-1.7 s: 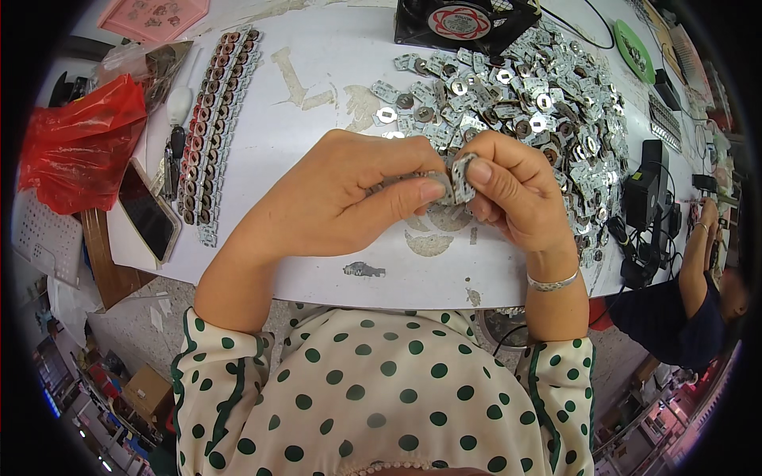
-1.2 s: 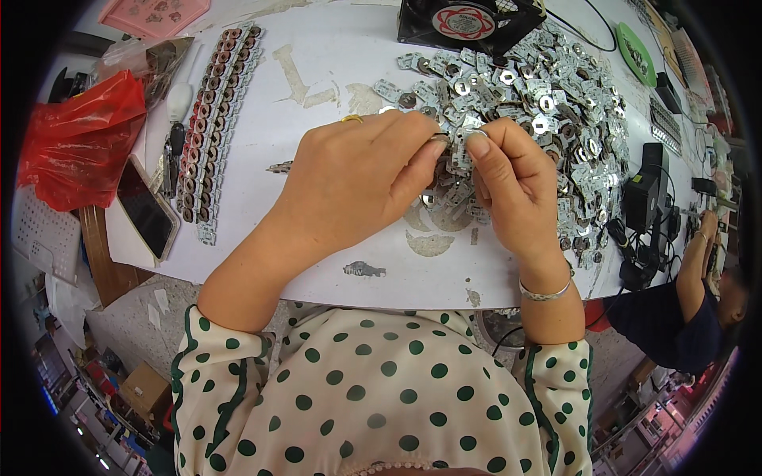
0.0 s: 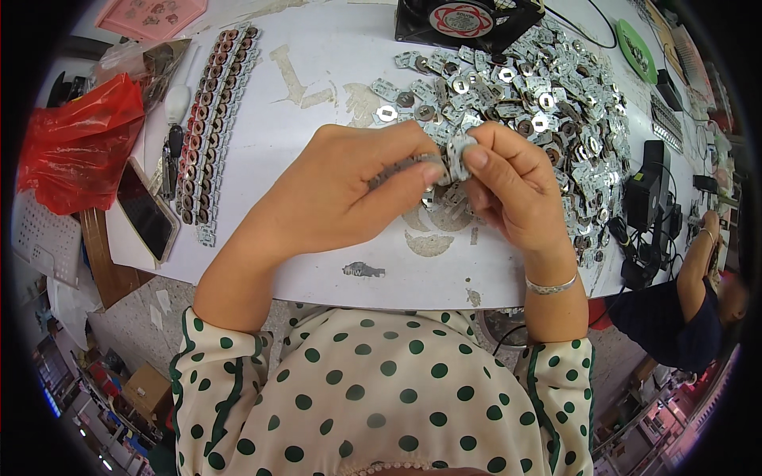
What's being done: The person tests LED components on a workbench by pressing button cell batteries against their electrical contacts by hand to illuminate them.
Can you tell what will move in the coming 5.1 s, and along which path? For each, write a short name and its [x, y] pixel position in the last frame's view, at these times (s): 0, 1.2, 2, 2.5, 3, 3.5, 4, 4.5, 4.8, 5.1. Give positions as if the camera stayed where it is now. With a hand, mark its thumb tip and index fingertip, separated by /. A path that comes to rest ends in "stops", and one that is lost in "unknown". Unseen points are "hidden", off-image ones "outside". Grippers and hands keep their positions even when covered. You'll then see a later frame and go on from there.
button cell battery: [469, 145] [461, 157] [469, 137] [482, 125] [457, 158] [476, 135] [477, 130] [494, 118] [459, 146] [463, 157]
strip of LED circuit boards: [393, 171] [400, 165] [434, 141] [443, 130] [391, 160] [388, 147] [442, 136] [451, 125] [390, 147] [423, 168]
left hand: [423, 179]/[423, 173] [412, 171]/[403, 169] [418, 152]/[423, 137] [419, 153]/[428, 128] [415, 171]/[411, 149] [425, 157]/[420, 138] [427, 148]/[427, 135] [422, 145]/[432, 124] [403, 153]/[419, 129] [408, 179]/[415, 156]
right hand: [467, 158]/[461, 181] [463, 170]/[462, 164] [463, 146]/[465, 164] [472, 136]/[479, 145] [457, 172]/[458, 178] [471, 141]/[474, 159] [471, 137]/[475, 162] [483, 126]/[488, 131] [462, 159]/[461, 144] [457, 174]/[460, 191]

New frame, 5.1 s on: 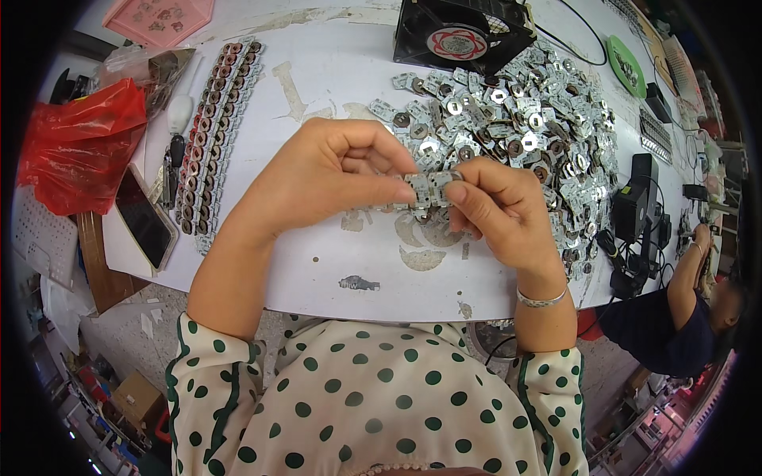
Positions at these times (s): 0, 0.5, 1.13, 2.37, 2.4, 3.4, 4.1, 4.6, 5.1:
button cell battery: [455, 176] [473, 151] [482, 141] [478, 152] [481, 149] [479, 138] [474, 144] [466, 152] [477, 143]
strip of LED circuit boards: [417, 187] [386, 168] [389, 169] [385, 165] [384, 165] [403, 151] [405, 151] [410, 146] [415, 147]
left hand: [403, 198]/[409, 176] [419, 171]/[425, 149] [418, 173]/[429, 150] [418, 175]/[422, 151] [418, 174]/[423, 151] [423, 155]/[427, 132] [422, 166]/[427, 141] [418, 162]/[425, 139] [420, 151]/[424, 127]
right hand: [449, 193]/[451, 209] [469, 158]/[467, 179] [475, 147]/[475, 162] [469, 160]/[466, 177] [471, 158]/[467, 175] [476, 147]/[477, 145] [474, 149]/[470, 174] [469, 154]/[460, 178] [475, 157]/[473, 154]

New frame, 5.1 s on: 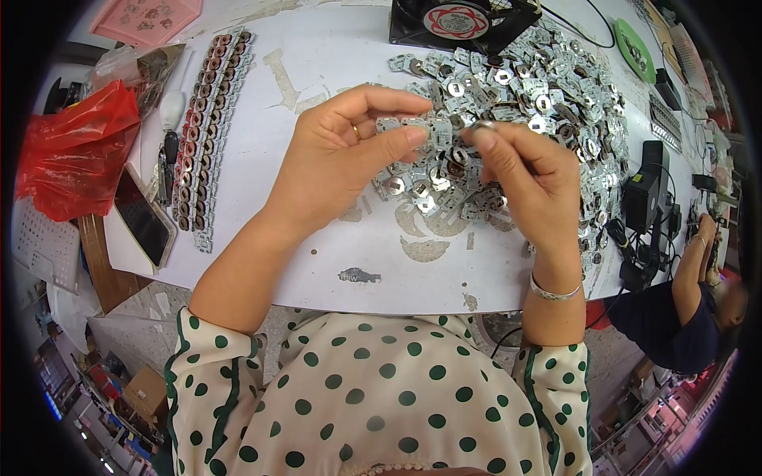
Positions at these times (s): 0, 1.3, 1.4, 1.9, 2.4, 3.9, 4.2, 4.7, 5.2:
button cell battery: [481, 126] [476, 130] [474, 130] [500, 116] [462, 158] [455, 151] [455, 151] [470, 127] [473, 125]
strip of LED circuit boards: [414, 131] [433, 131] [432, 126] [427, 130] [433, 167] [436, 157] [442, 163] [453, 129] [458, 129]
left hand: [420, 136]/[424, 110] [419, 145]/[426, 119] [420, 143]/[425, 117] [427, 142]/[433, 111] [421, 165]/[422, 146] [425, 158]/[435, 137] [419, 168]/[437, 141] [415, 153]/[426, 121] [427, 154]/[434, 122]
right hand: [479, 141]/[477, 138] [476, 132]/[474, 167] [475, 133]/[473, 167] [486, 127]/[484, 133] [456, 172]/[454, 188] [460, 165]/[449, 159] [455, 160]/[462, 191] [472, 127]/[460, 162] [481, 125]/[463, 143]

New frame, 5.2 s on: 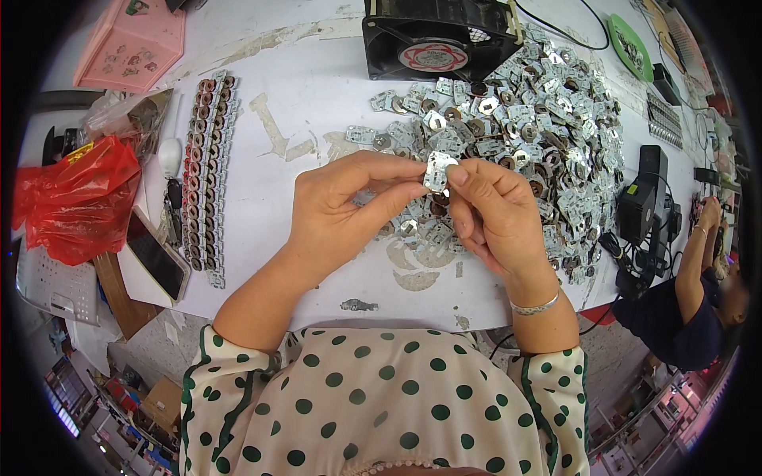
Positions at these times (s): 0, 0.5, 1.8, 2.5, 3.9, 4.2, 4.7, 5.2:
button cell battery: [452, 167] [620, 128] [509, 155] [466, 182] [470, 167] [472, 163] [489, 159] [458, 194]
strip of LED circuit boards: hidden hidden [218, 191] [337, 221] [332, 209] [336, 205] [337, 208] [359, 218]
strip of LED circuit boards: [217, 177] [217, 177] [236, 182] [241, 209] stops
left hand: [410, 198]/[414, 167] [458, 415]/[508, 450] [241, 131]/[214, 101] [390, 215]/[396, 185] [420, 193]/[418, 172] [421, 182]/[420, 160] [414, 193]/[418, 169] [403, 218]/[398, 209]
right hand: [459, 167]/[443, 184] [606, 127]/[608, 134] [503, 163]/[508, 156] [466, 193]/[460, 195] [464, 173]/[466, 196] [470, 166]/[467, 193] [480, 162]/[487, 176] [462, 203]/[454, 203]

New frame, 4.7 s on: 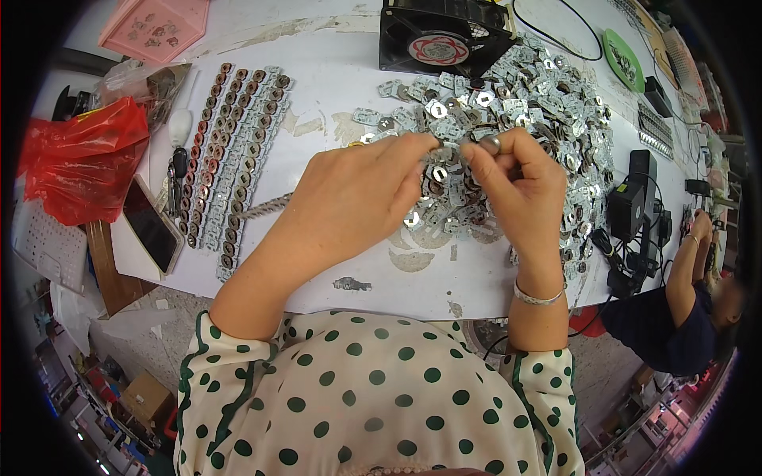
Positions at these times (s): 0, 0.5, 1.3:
button cell battery: [489, 144] [459, 173] [465, 154]
strip of LED circuit boards: [343, 178] [363, 190] [338, 179]
left hand: [418, 169]/[422, 148] [406, 191]/[401, 185] [414, 180]/[413, 168]
right hand: [480, 146]/[487, 160] [463, 181]/[455, 182] [461, 160]/[458, 177]

